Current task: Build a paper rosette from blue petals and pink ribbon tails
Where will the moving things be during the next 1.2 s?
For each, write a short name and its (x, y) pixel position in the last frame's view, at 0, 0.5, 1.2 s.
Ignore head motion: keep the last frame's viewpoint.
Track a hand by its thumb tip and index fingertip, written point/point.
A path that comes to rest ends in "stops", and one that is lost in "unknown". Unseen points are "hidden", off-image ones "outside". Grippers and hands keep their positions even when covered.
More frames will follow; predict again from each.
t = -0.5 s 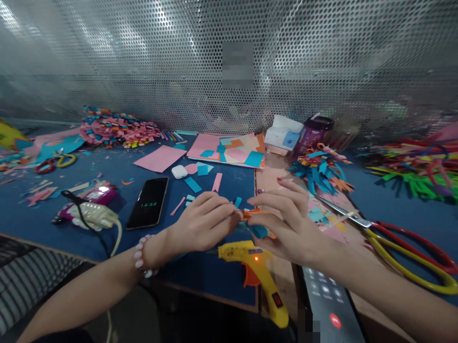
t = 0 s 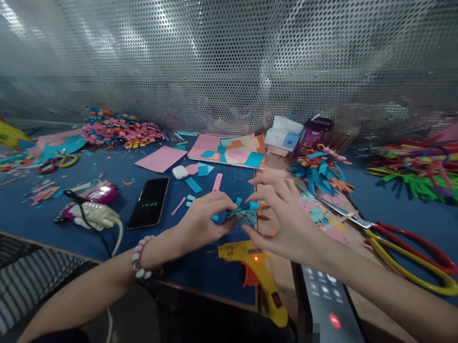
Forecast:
blue and orange paper rosette: (242, 212) (242, 221) (241, 222)
left hand: (240, 216)/(239, 214) (241, 216)/(239, 222) (242, 217)/(236, 222)
right hand: (248, 221)/(249, 205) (249, 207)/(253, 208) (249, 205)/(252, 208)

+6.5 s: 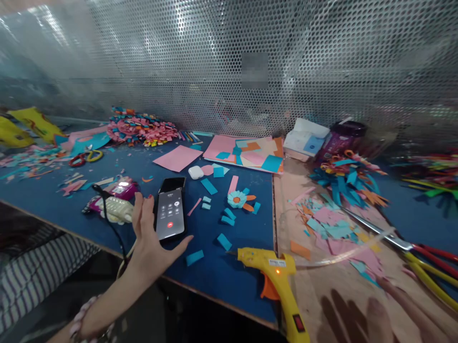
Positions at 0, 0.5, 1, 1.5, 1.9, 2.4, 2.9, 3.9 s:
blue paper petal: (256, 208) (256, 208) (256, 208) (256, 208) (249, 212) (242, 213) (239, 208) (234, 201)

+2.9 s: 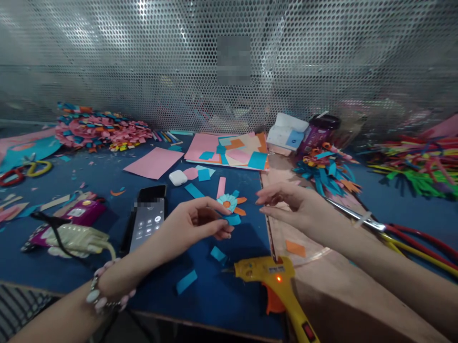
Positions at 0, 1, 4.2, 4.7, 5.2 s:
blue paper petal: (233, 220) (227, 214) (121, 242) (95, 248) (126, 198)
left hand: (229, 222)/(229, 215) (220, 218)/(223, 209) (125, 252)/(123, 243) (105, 251)/(109, 243) (134, 198)/(130, 203)
right hand: (262, 207)/(258, 197) (309, 190)/(304, 193) unknown

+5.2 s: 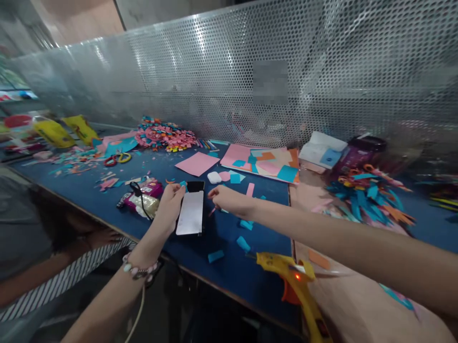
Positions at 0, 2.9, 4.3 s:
yellow hot glue gun: (295, 275) (322, 235) (301, 228)
blue paper petal: (183, 184) (246, 174) (254, 189)
left hand: (188, 185)/(184, 188) (247, 174)/(244, 177) (256, 191)/(251, 193)
right hand: (206, 200)/(206, 200) (299, 241)/(294, 247) (283, 227)/(280, 238)

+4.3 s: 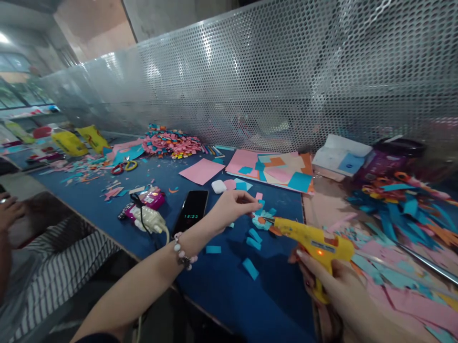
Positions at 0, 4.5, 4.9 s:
yellow hot glue gun: (319, 251) (319, 282) (321, 285)
blue paper petal: (261, 203) (269, 216) (280, 246)
left hand: (264, 206)/(258, 207) (268, 220)/(265, 220) (283, 243)/(282, 242)
right hand: (297, 251)/(293, 262) (312, 278)/(335, 299) (292, 248)/(282, 243)

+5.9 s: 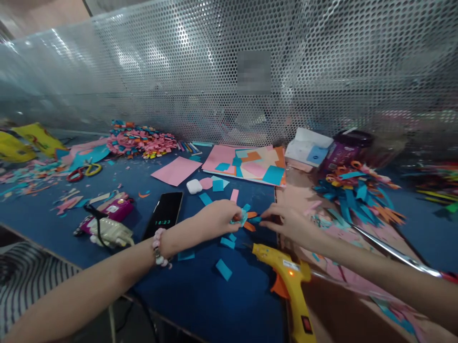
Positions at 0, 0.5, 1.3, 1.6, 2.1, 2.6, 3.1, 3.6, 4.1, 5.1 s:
blue and orange paper rosette: (242, 218) (245, 218) (246, 218) (247, 218) (246, 208) (246, 212) (244, 219) (232, 201) (253, 212) (252, 226)
blue paper petal: (255, 219) (254, 218) (254, 219) (254, 219) (253, 206) (259, 200) (255, 202) (239, 187) (252, 195) (247, 213)
left hand: (241, 224)/(240, 226) (242, 224)/(240, 228) (245, 224)/(246, 224) (245, 227)/(246, 227) (240, 208)/(242, 212) (240, 206)/(246, 207) (241, 213)/(244, 202) (233, 202)/(228, 196) (241, 222)/(248, 212) (221, 221)/(225, 215)
right hand: (260, 222)/(260, 221) (258, 221)/(258, 221) (258, 218)/(257, 222) (259, 218)/(257, 223) (270, 203)/(265, 202) (251, 209)/(249, 207) (248, 212)/(255, 217) (251, 195)/(253, 197) (256, 198)/(256, 204) unknown

